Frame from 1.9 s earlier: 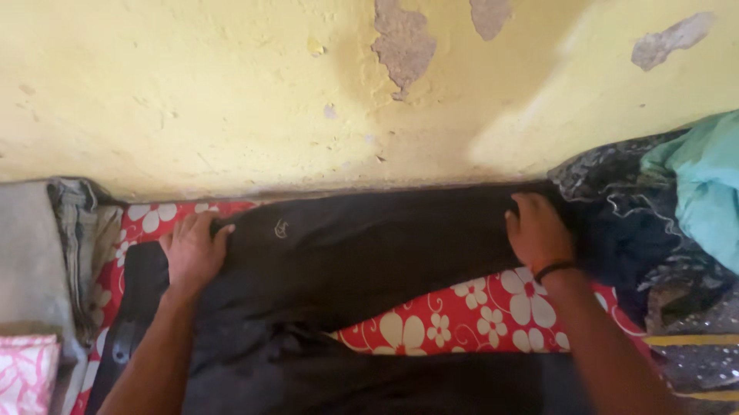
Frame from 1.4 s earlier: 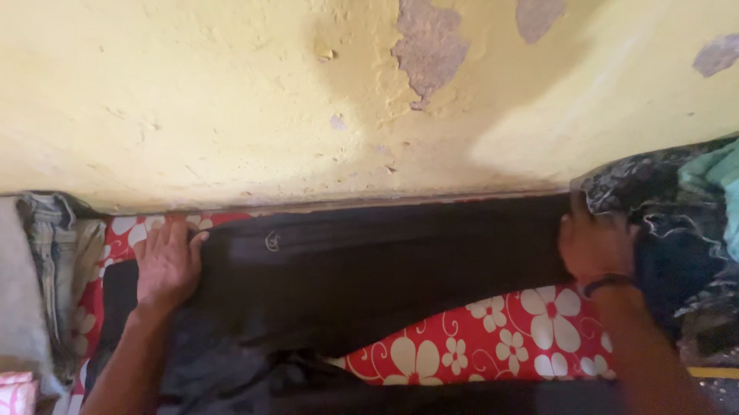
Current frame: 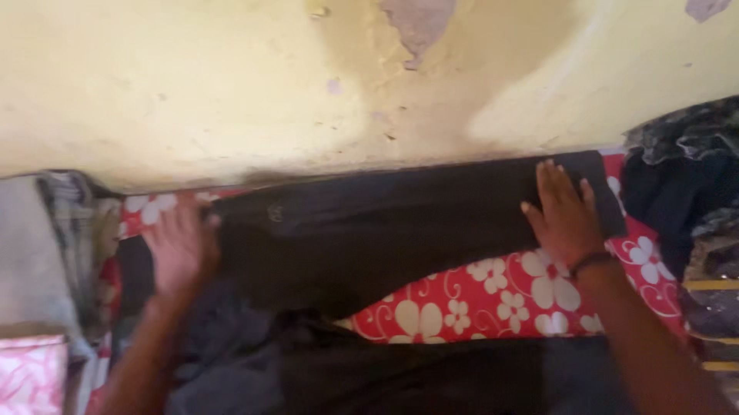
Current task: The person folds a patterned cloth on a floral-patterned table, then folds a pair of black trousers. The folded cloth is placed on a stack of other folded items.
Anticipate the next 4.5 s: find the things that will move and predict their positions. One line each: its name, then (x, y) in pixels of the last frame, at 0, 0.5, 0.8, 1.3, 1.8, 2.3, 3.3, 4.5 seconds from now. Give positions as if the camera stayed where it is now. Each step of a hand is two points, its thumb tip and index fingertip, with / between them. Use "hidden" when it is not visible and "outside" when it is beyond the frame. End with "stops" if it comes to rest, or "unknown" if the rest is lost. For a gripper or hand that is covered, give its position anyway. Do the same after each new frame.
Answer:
black trousers: (323, 294) (320, 329) (316, 325) (322, 337) (304, 340) (301, 333) (358, 352) (337, 354)
left hand: (219, 225)/(207, 210) (313, 298)/(302, 289) (303, 288)/(297, 284) (321, 315)/(323, 312) (384, 366)/(378, 354) (382, 332)/(374, 327) (495, 348)/(488, 336) (252, 378)/(248, 347)
right hand: (521, 211)/(534, 170) outside/(309, 393) outside/(323, 395) (482, 406)/(505, 366) outside outside outside (614, 380)/(634, 337)

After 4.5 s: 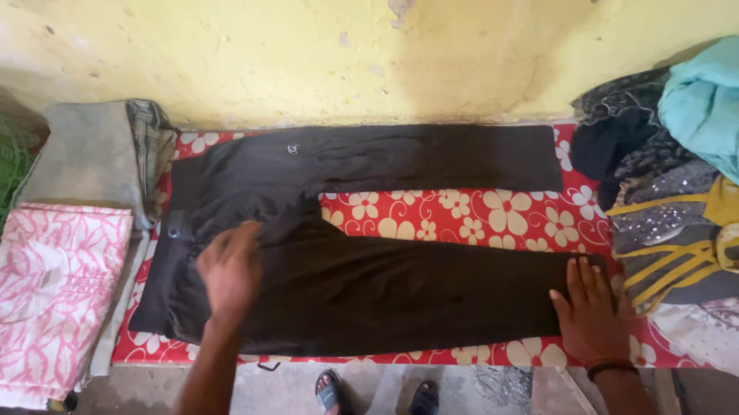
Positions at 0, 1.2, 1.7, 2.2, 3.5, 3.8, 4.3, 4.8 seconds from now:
black trousers: (323, 248) (335, 249) (341, 246) (334, 263) (327, 241) stops
left hand: (255, 251)/(255, 226) (337, 226)/(338, 223) (348, 226)/(344, 223) (378, 232)/(374, 225) (334, 245)/(321, 247) (240, 293)/(197, 273) (276, 293)/(238, 260) (290, 307)/(260, 263)
right hand: (554, 295)/(573, 260) (385, 346)/(387, 333) (383, 340)/(384, 340) (418, 335)/(423, 326) (560, 288)/(576, 261) (558, 286)/(579, 252) (536, 297)/(549, 260) (543, 317)/(553, 280)

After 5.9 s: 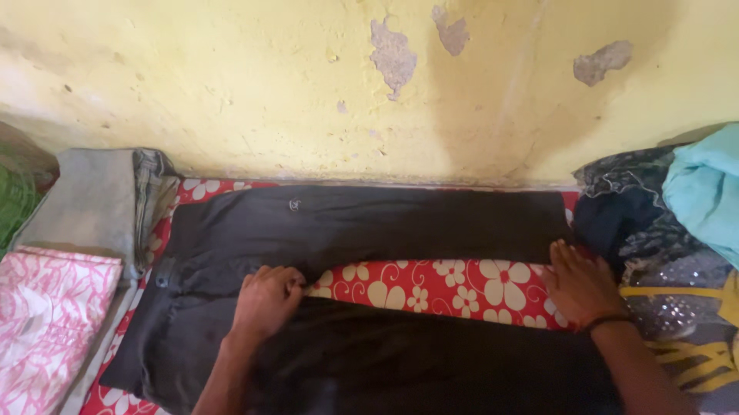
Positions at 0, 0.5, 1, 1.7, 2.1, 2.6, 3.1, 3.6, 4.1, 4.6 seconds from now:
black trousers: (312, 311) (300, 290) (300, 290) (300, 290) (300, 290) (307, 311) (317, 318) (300, 336) stops
left hand: (294, 284)/(295, 280) (277, 223)/(254, 197) (283, 225)/(257, 194) (225, 342)/(186, 305) (270, 330)/(242, 289) (301, 282)/(292, 277) (313, 280)/(307, 278) (281, 335)/(294, 320) (347, 334)/(331, 285) (358, 383)/(343, 304)
right hand: (545, 270)/(555, 245) (515, 222)/(526, 199) (522, 223)/(530, 197) (493, 355)/(505, 316) (536, 351)/(544, 316) (546, 342)/(555, 310) (544, 340)/(554, 310) (545, 342)/(555, 311) (547, 341)/(556, 311) (542, 329)/(559, 296)

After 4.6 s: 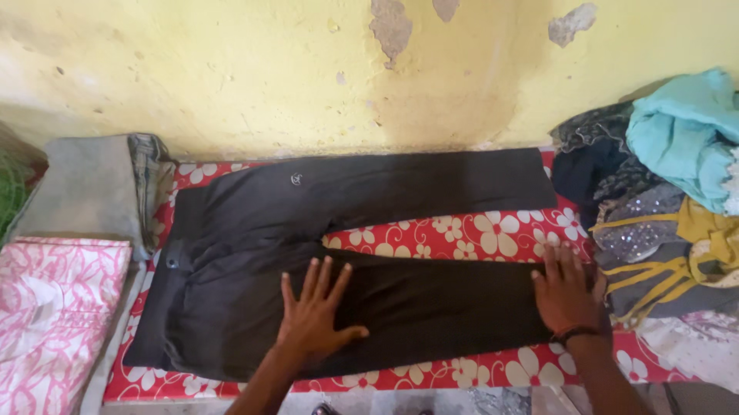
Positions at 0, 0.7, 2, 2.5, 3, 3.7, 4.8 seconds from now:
black trousers: (323, 256) (323, 256) (345, 267) (339, 266) (342, 263) (335, 264) (320, 270)
left hand: (370, 331)/(350, 261) (360, 278)/(345, 241) (260, 317)/(231, 281) (258, 318)/(231, 283) (255, 316)/(228, 285) (252, 323)/(227, 283) (260, 311)/(237, 272)
right hand: (530, 272)/(544, 241) (375, 356)/(379, 312) (584, 323)/(594, 329) (582, 326)/(589, 322) (607, 289)/(599, 274) (611, 338)/(606, 330) (511, 303)/(525, 269)

